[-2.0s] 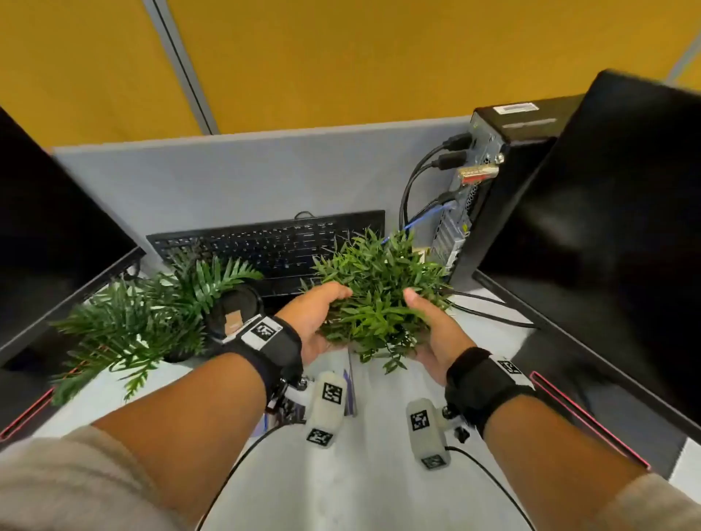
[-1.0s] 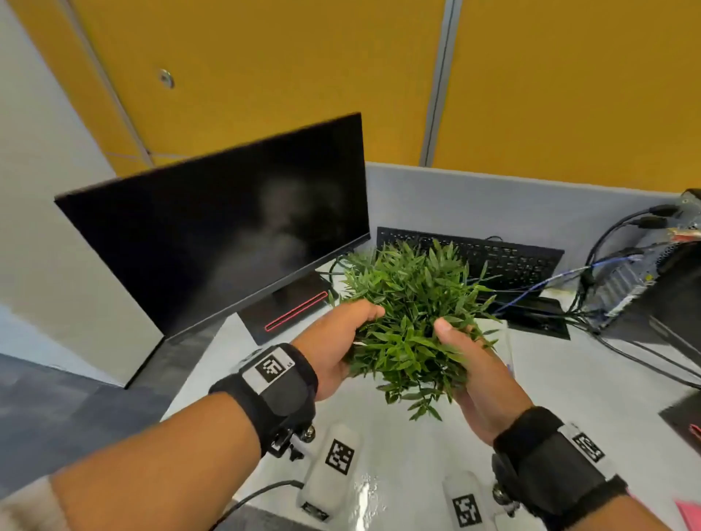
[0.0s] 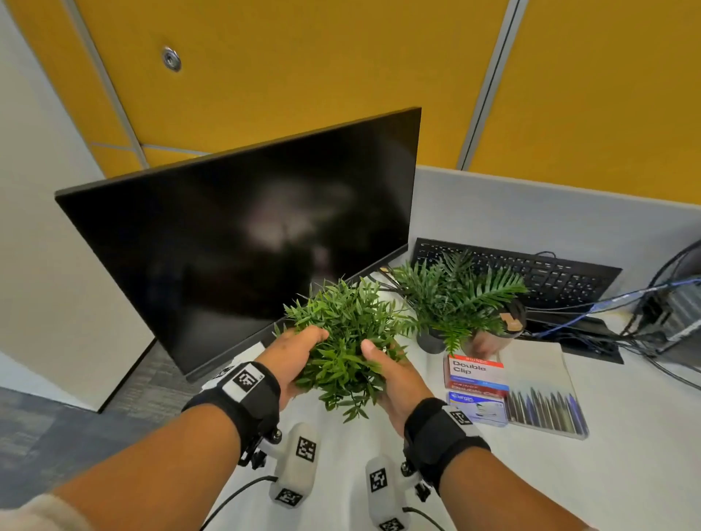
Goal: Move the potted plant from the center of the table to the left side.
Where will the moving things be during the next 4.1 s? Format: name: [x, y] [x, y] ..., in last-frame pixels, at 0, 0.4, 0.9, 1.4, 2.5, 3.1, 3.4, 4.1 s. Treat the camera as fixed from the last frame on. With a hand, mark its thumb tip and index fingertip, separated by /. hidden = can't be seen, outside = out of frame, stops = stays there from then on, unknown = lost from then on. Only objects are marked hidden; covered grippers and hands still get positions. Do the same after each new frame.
coffee cup with black lid: [502, 326] [502, 326] [502, 326] [501, 318] [480, 437] [245, 426] [251, 397] [253, 389]
left hand: [331, 332]/[324, 338] [392, 335]/[385, 334] [525, 404]/[509, 389] [503, 421]/[493, 370] [497, 495]/[463, 402] [261, 478]/[242, 395] [268, 443]/[253, 374] [277, 494]/[274, 502]
right hand: [356, 344]/[361, 338] [459, 375]/[451, 380] [531, 362]/[546, 325] [494, 346]/[518, 292] [464, 509]/[487, 399] [229, 490]/[248, 417] [246, 439]/[259, 394] [343, 468]/[336, 469]

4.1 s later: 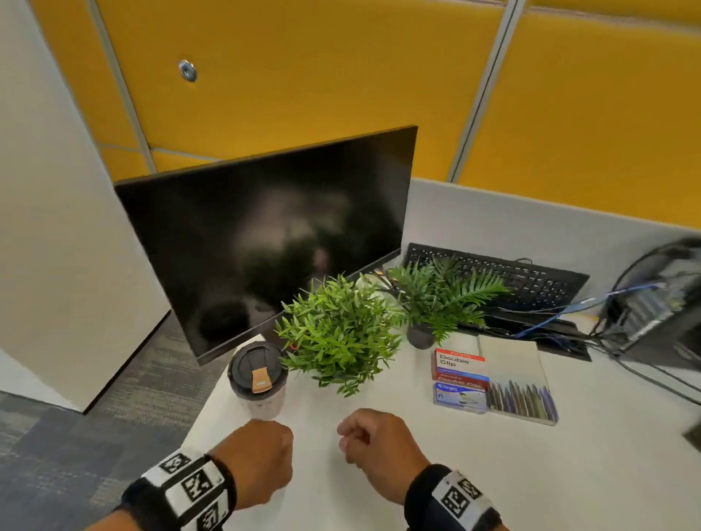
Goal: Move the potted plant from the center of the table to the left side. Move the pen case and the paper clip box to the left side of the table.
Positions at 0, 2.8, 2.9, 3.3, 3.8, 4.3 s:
fern-like dark-green potted plant: [438, 301] [221, 426] [218, 427] [212, 425] stops
right hand: [343, 439]/[337, 438] [228, 481]/[255, 454] [230, 481]/[261, 449] [301, 517]/[297, 511] [508, 422]/[509, 422] [527, 378]/[522, 354]

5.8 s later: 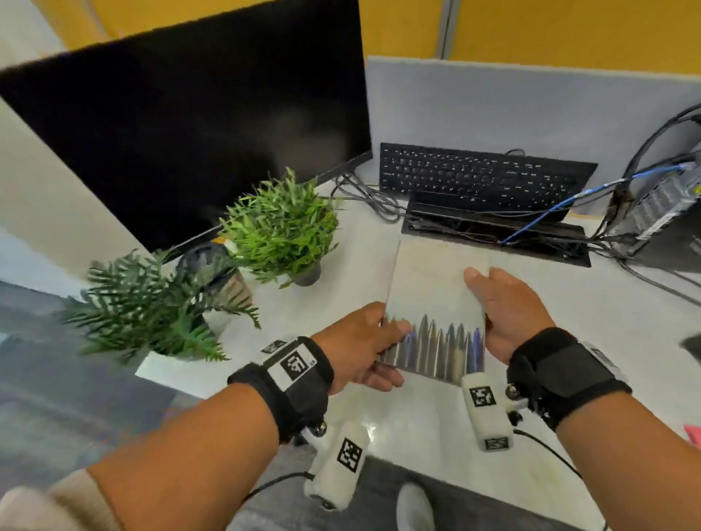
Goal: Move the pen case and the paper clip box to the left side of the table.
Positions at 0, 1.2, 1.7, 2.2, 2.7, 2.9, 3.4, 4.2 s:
clear pen case: [436, 312] [235, 379] [226, 369] hidden hidden hidden hidden [232, 367]
Double Clip box: [425, 271] [425, 271] [425, 271] [425, 271] [431, 265] [431, 266] [437, 254] [293, 334]
left hand: [410, 321]/[400, 332] [205, 408]/[209, 407] [245, 407]/[238, 409] [410, 289]/[405, 277] [419, 279]/[416, 249] [415, 280]/[416, 254] [425, 270]/[413, 240] [263, 391]/[258, 368]
right hand: [466, 273]/[457, 276] [272, 364]/[289, 343] [302, 347]/[307, 337] [442, 287]/[439, 277] [446, 275]/[447, 255] [444, 271]/[445, 252] [451, 246]/[450, 239] [305, 340]/[306, 322]

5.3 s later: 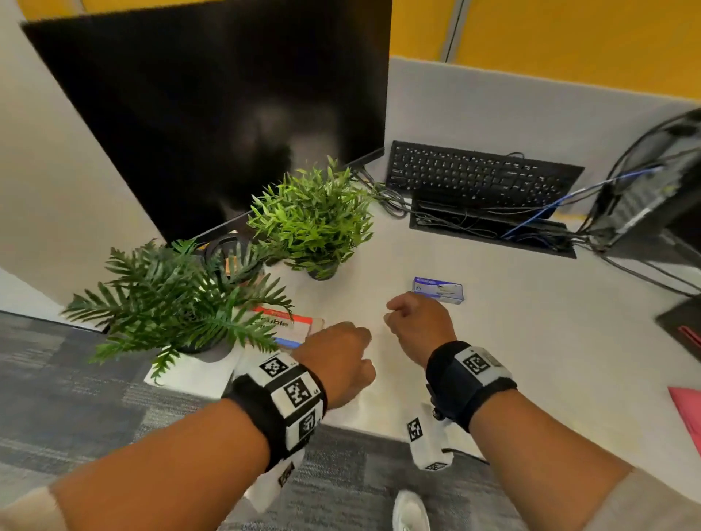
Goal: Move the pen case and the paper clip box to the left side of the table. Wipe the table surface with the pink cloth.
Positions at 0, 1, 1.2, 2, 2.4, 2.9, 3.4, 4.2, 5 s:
small blue staples box: [437, 290] [446, 286] [446, 278] [306, 374] [260, 379] [274, 385] [296, 391] hidden hidden
pink cloth: [688, 411] [688, 411] [688, 411] [688, 411] [688, 411] [688, 411] [688, 411] [670, 415] [667, 393]
left hand: [372, 361]/[366, 340] [429, 291]/[423, 281] [422, 283]/[422, 275] [285, 382]/[294, 353] [243, 391]/[248, 358] [265, 407]/[264, 371] [495, 392]/[495, 351] [623, 360]/[616, 337] [528, 312]/[530, 300]
right hand: [389, 313]/[386, 308] [458, 295]/[453, 286] [459, 290]/[452, 283] [317, 390]/[313, 369] [276, 392]/[276, 374] [287, 390]/[294, 364] [505, 382]/[504, 366] outside outside/[695, 394]

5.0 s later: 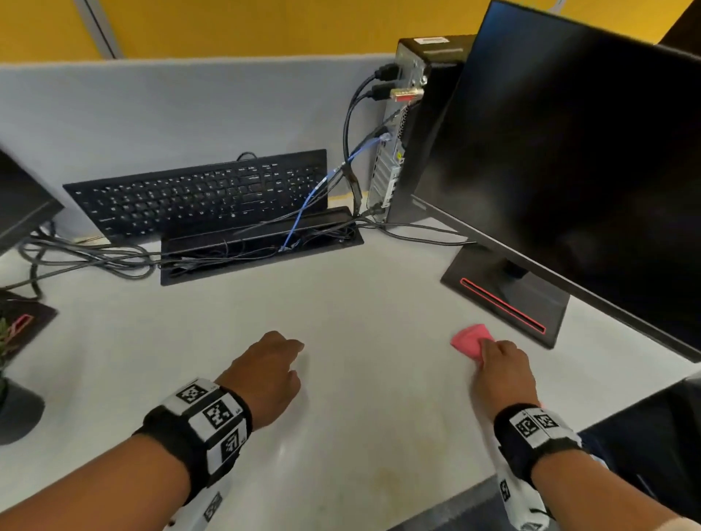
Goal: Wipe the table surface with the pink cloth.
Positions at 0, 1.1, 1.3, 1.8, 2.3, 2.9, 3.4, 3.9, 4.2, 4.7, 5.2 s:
pink cloth: [472, 342] [404, 327] [373, 434] [345, 290] [369, 317] [346, 414] [291, 292] [406, 292] [322, 268] [302, 270] [289, 415]
left hand: [296, 364]/[304, 338] [300, 363]/[312, 331] [297, 366]/[309, 331] [268, 355]/[283, 324] [253, 367]/[271, 317] [247, 369]/[259, 314] [228, 355]/[236, 311] [240, 359]/[247, 321] [227, 355]/[242, 327] [198, 383]/[204, 350] [197, 329]/[178, 337]
right hand: [486, 369]/[481, 351] [424, 334]/[411, 333] [401, 418]/[375, 415] [366, 292]/[345, 278] [370, 316]/[355, 320] [355, 391]/[326, 397] [302, 298]/[283, 286] [399, 295]/[382, 292] [327, 275]/[316, 260] [306, 274]/[292, 261] [274, 378]/[256, 394]

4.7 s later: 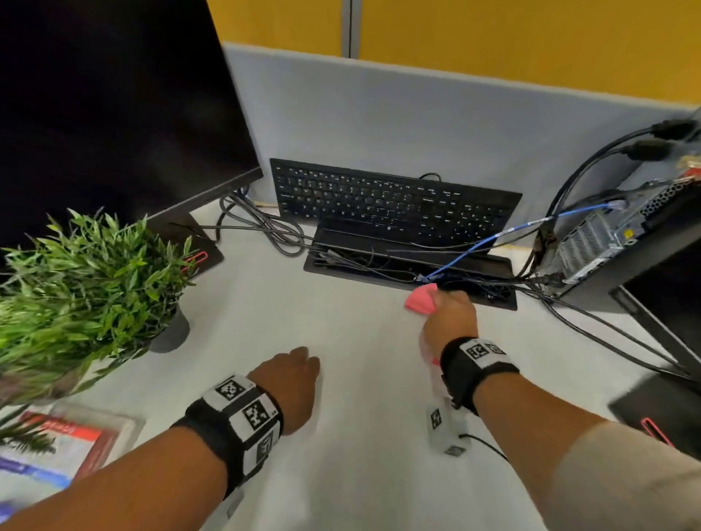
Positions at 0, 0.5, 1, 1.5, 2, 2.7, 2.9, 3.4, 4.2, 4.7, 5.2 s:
pink cloth: [422, 299] [356, 448] [302, 417] [315, 317] [370, 308] [287, 378] [227, 409] [357, 359] outside outside outside
left hand: [304, 385]/[318, 351] [326, 337]/[310, 341] [303, 361]/[318, 359] [278, 372]/[267, 377] [237, 345]/[265, 324] [229, 337]/[261, 317] [238, 349]/[267, 325] [254, 386]/[272, 371] [252, 408]/[268, 391] [253, 414]/[270, 399] [201, 429]/[235, 384]
right hand: [441, 319]/[429, 297] [375, 425]/[351, 430] [328, 403]/[308, 401] [335, 329]/[313, 319] [385, 313]/[367, 316] [310, 370]/[287, 375] [226, 394]/[221, 414] [373, 368]/[366, 383] [285, 523]/outside [326, 515]/[305, 512] outside

